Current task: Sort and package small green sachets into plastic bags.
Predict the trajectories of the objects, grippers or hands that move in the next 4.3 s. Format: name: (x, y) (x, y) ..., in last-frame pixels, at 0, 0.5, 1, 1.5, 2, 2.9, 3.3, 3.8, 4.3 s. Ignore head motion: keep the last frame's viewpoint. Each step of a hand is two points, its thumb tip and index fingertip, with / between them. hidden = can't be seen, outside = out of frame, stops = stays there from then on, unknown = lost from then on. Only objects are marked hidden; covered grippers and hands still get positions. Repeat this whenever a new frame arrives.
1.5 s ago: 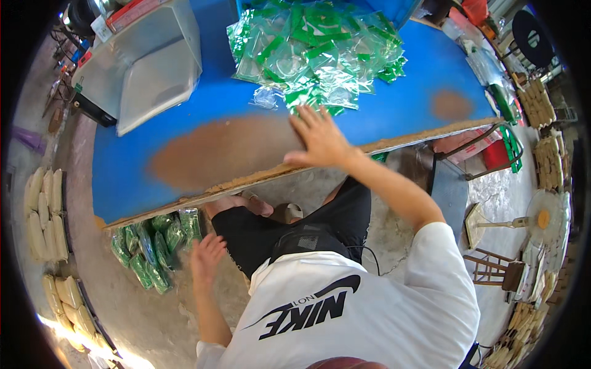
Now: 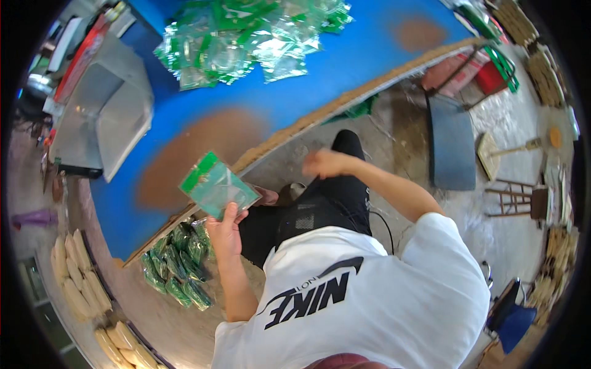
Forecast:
stack of green and clear sachets: (219, 187) (237, 172) (248, 168) (245, 163) (241, 178) (227, 193) (230, 185) (222, 186) (222, 182)
green and clear sachet: hidden hidden (293, 32) (293, 32) (293, 32) (230, 142) (243, 158) hidden hidden
left hand: (234, 199)/(230, 191) (244, 190)/(246, 180) (251, 186)/(248, 175) (250, 183)/(250, 171) (242, 195)/(245, 181) (213, 216)/(224, 194) (227, 204)/(226, 183) (236, 195)/(233, 182) (232, 202)/(230, 188)
right hand: (315, 170)/(314, 165) (275, 165)/(263, 145) (262, 116)/(256, 104) (279, 81)/(279, 62) (273, 162)/(261, 142) (261, 140)/(253, 142) (248, 155)/(246, 162) (235, 158)/(236, 147) (243, 138)/(228, 128)

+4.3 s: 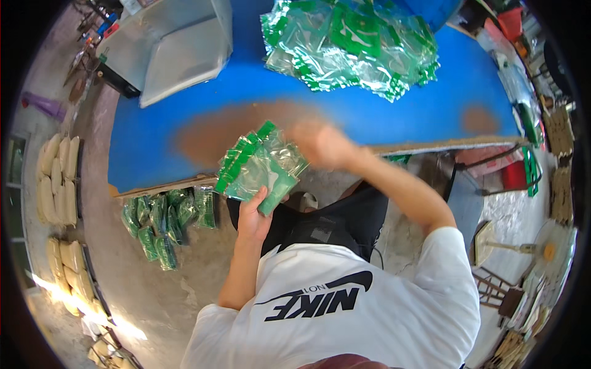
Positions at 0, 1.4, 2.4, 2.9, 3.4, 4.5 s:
stack of green and clear sachets: (260, 168) (259, 179) (239, 184) (248, 182) (243, 181) (255, 172)
left hand: (263, 190)/(264, 176) (258, 191)/(260, 177) (244, 208)/(243, 183) (252, 204)/(254, 183) (245, 204)/(242, 185) (254, 200)/(252, 181)
right hand: (300, 137)/(290, 121) (291, 154)/(280, 142) (298, 101)/(299, 88) (291, 103)/(295, 87) (272, 89)/(281, 64) (319, 72)/(340, 53)

